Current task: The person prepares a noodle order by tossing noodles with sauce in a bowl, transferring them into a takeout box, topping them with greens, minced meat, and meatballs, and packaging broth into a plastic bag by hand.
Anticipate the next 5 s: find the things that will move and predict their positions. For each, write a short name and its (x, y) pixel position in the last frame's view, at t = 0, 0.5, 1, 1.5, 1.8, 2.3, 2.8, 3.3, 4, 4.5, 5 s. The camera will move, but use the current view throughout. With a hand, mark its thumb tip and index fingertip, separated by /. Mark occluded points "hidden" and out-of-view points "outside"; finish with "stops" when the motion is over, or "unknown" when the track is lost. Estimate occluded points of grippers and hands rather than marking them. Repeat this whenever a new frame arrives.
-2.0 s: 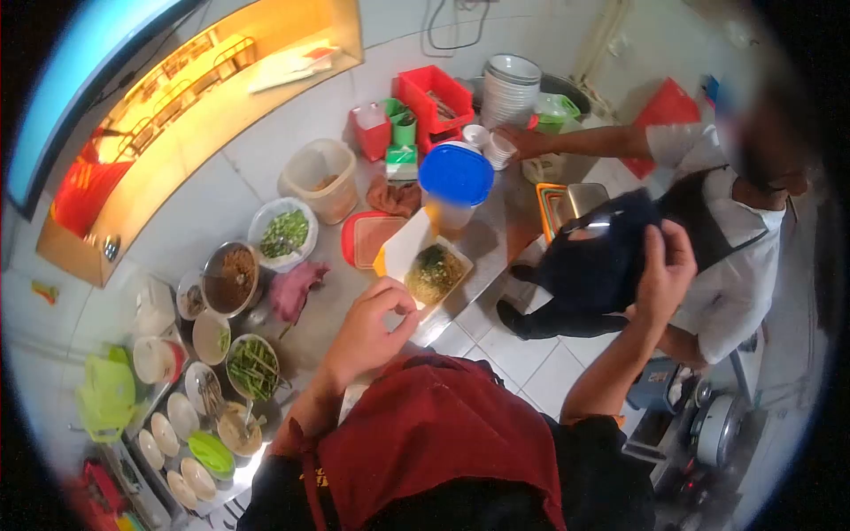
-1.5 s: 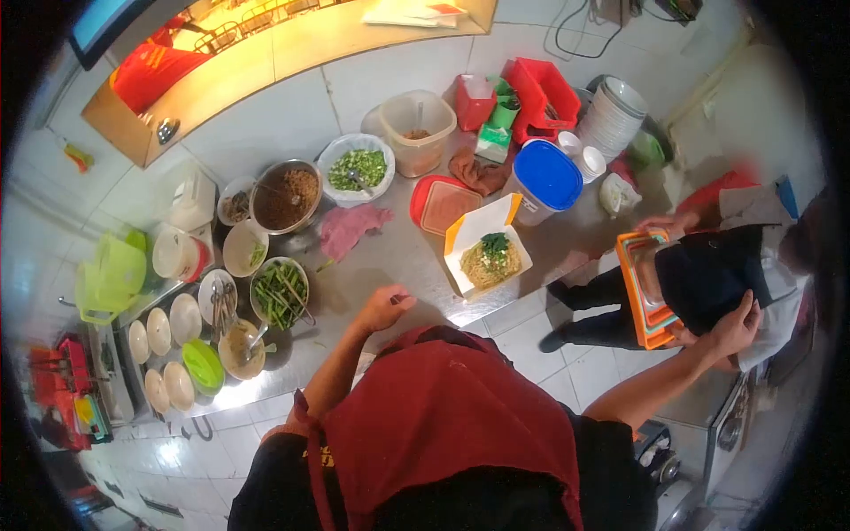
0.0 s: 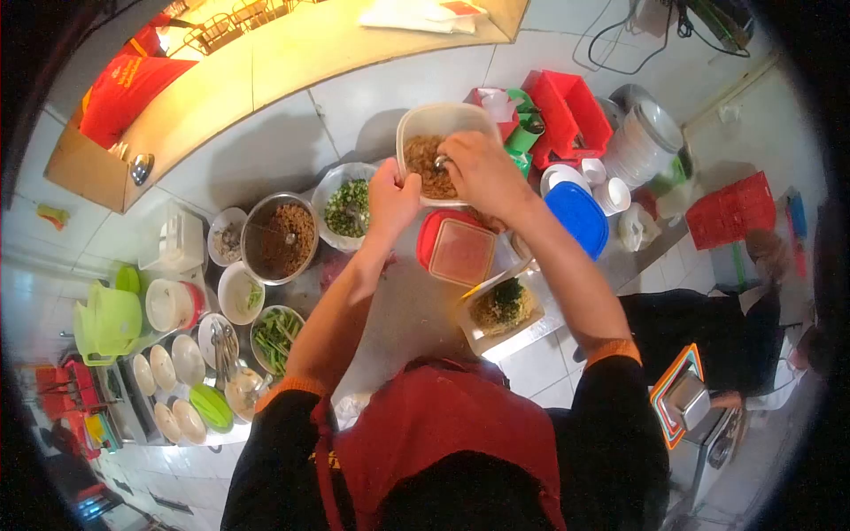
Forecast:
translucent tub of minced meat: (445, 153) (415, 315) (412, 343) (422, 354) (423, 352) (413, 351) (440, 266) (451, 161) stops
small metal spoon: (442, 162) (395, 325) (416, 350) (438, 376) (508, 355) (537, 309) (462, 279) hidden hidden hidden hidden
left hand: (411, 173)/(402, 182) (368, 342)/(362, 350) (384, 365)/(379, 363) (394, 373)/(388, 386) (393, 365)/(387, 377) (386, 366)/(382, 369) (395, 275)/(392, 273) (430, 157)/(431, 162) (465, 371)/(460, 352) unknown
right hand: (450, 162)/(448, 150) (414, 332)/(419, 332) (407, 329)/(415, 327) (446, 375)/(442, 373) (527, 360)/(518, 365) (547, 337)/(549, 319) (552, 338)/(561, 311) (550, 339)/(554, 323) (508, 412)/(514, 397) (513, 426)/(516, 410) (564, 450)/(567, 440)

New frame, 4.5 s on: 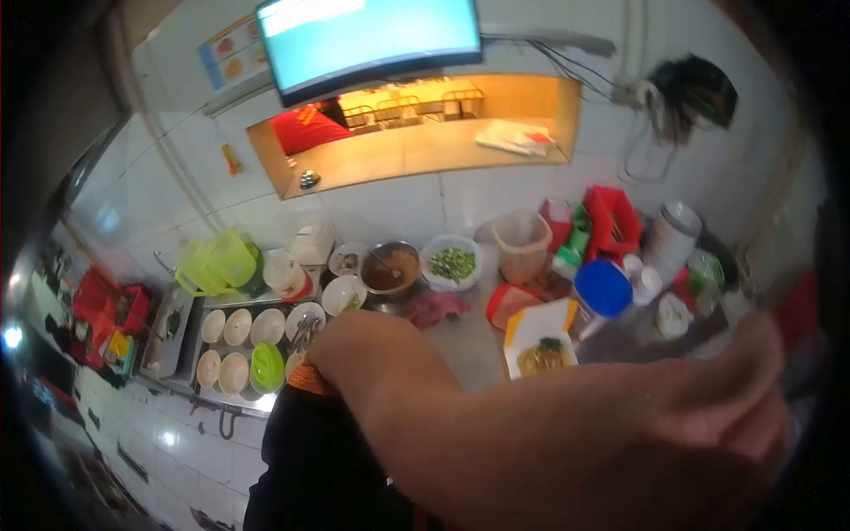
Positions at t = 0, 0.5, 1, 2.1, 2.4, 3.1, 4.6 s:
left hand: (665, 465)/(724, 426) (612, 440)/(616, 418) (631, 424)/(623, 415) (696, 308)/(684, 308) (694, 303)/(683, 304) (685, 285)/(673, 286) (679, 303)/(664, 308)
right hand: (533, 465)/(539, 455) (578, 515)/(584, 510) (606, 486)/(604, 484) (720, 232)/(719, 233) (688, 225)/(686, 223) (689, 213)/(689, 214) (702, 220)/(699, 218)

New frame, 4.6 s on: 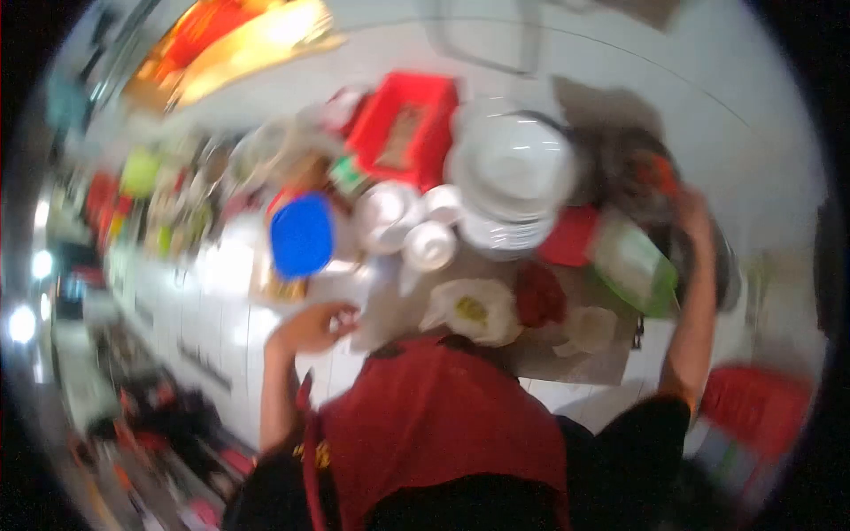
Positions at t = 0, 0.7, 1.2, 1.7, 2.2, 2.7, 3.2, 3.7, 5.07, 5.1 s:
orange plastic ladle: (655, 175) (365, 330) (285, 285) (270, 292) (326, 311) (482, 352) (638, 190) hidden hidden hidden
pair of meatballs: (645, 173) (374, 323) (292, 281) (294, 294) stops
left hand: (356, 324)/(353, 310) (254, 288)/(244, 280) (244, 300)/(244, 288) (244, 290)/(247, 278) (261, 281)/(259, 270) (252, 270)/(255, 272) (228, 307)/(230, 321) (226, 290)/(229, 296) (268, 308)/(267, 277) (268, 308)/(266, 277)
right hand: (677, 194)/(677, 187) (379, 339)/(388, 339) (291, 293)/(296, 288) (284, 302)/(277, 289) (327, 335)/(331, 323) (463, 366)/(472, 355) (648, 184)/(640, 176) (550, 347)/(552, 330) (354, 405)/(356, 405) (354, 402)/(357, 403)

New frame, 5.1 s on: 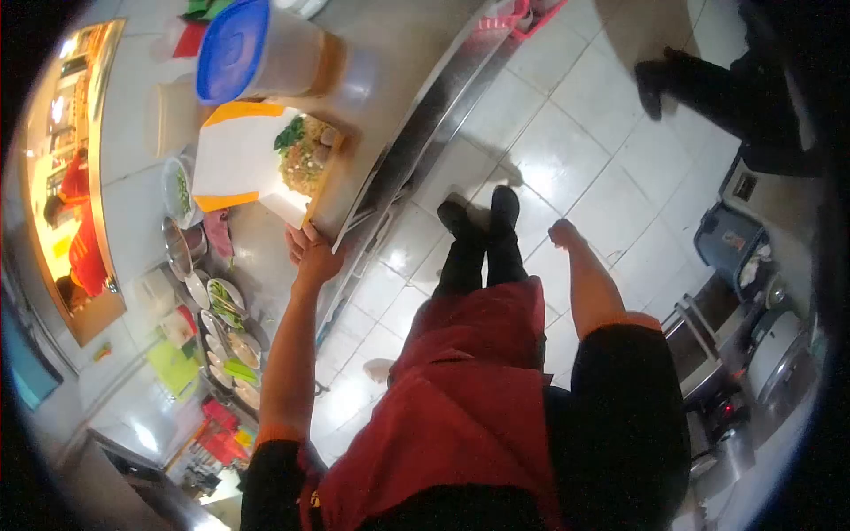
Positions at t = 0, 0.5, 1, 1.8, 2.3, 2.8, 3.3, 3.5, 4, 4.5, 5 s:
clear plastic sheet: hidden hidden hidden (86, 92) (128, 56) (110, 42) hidden (23, 231) (33, 270) (67, 250) (90, 303)
left hand: (348, 242)/(305, 219) (338, 248)/(297, 224) (333, 252)/(305, 223) (145, 205)/(155, 192) (137, 39)/(136, 40) (99, 38)/(104, 35) unknown
right hand: (546, 237)/(549, 235) (489, 185)/(490, 185) (491, 222)/(493, 223) (565, 213)/(568, 211) (535, 200)/(540, 200) (536, 188)/(541, 191) (51, 133)/(55, 98) (43, 174)/(55, 163) (38, 231)/(43, 202) (60, 221)/(55, 196) unknown

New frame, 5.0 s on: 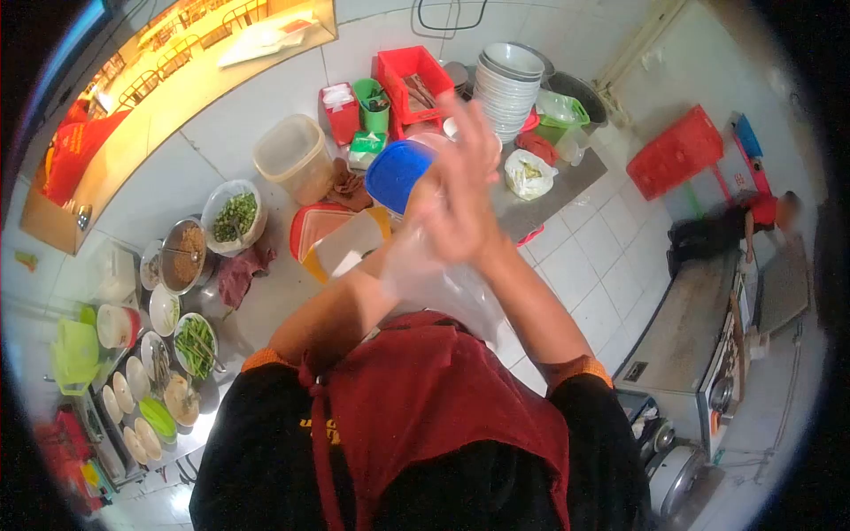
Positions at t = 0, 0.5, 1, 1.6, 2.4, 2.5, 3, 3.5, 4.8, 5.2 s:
clear plastic sheet: (441, 276) (462, 232) (459, 248) (441, 247) (453, 262) (455, 259) (450, 265) (442, 280) (389, 300) (370, 305)
left hand: (444, 137)/(473, 128) (418, 118)/(446, 103) (446, 135)/(462, 122) (377, 142)/(422, 151) (443, 210)/(440, 196) (444, 214)/(439, 199) (417, 192)/(422, 199) (410, 209)/(412, 209) (330, 298)/(339, 280) (325, 299)/(331, 298)
right hand: (396, 205)/(405, 125) (380, 225)/(413, 125) (468, 154)/(465, 127) (440, 182)/(445, 177) (457, 198)/(456, 187) (463, 194)/(462, 186) (458, 194)/(457, 183) (433, 216)/(440, 199) (357, 270)/(365, 252) (392, 289)/(392, 285)

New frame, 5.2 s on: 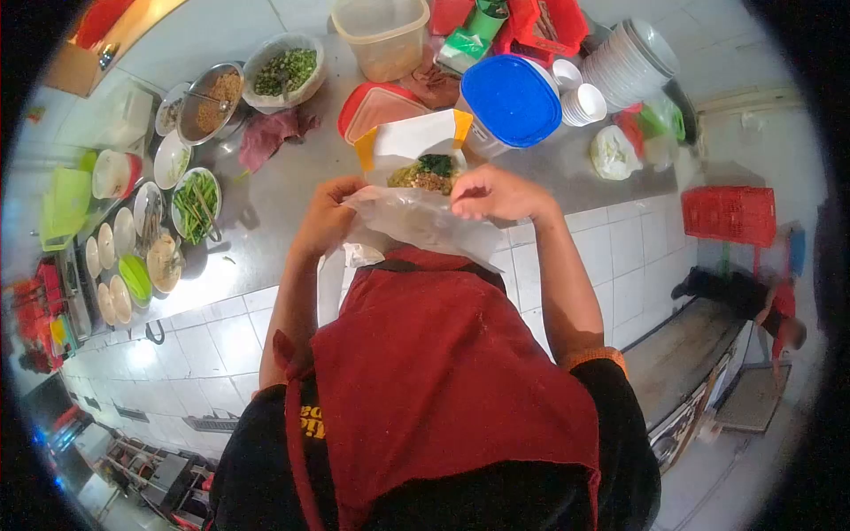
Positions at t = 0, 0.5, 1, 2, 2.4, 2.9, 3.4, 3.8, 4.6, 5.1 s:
clear plastic sheet: (422, 220) (425, 188) (436, 183) (430, 186) (430, 186) (430, 186) (430, 186) (430, 186) hidden hidden
small clear plastic bag: hidden hidden hidden hidden hidden hidden hidden hidden (665, 106) (693, 117)
left hand: (372, 195)/(378, 196) (375, 185)/(370, 193) (376, 192)/(365, 201) (274, 119)/(277, 121) (237, 134)/(241, 139) (283, 129)/(287, 143) (655, 205)/(657, 201) (684, 265)/(681, 259) (683, 127)/(675, 115) (692, 114)/(694, 111)
right hand: (456, 213)/(456, 208) (449, 160)/(457, 154) (392, 196)/(392, 187) outside (451, 2)/(452, 2) (570, 69)/(556, 65) (657, 319)/(651, 314) (672, 336)/(667, 335) (702, 260)/(698, 261) (697, 191)/(693, 187)

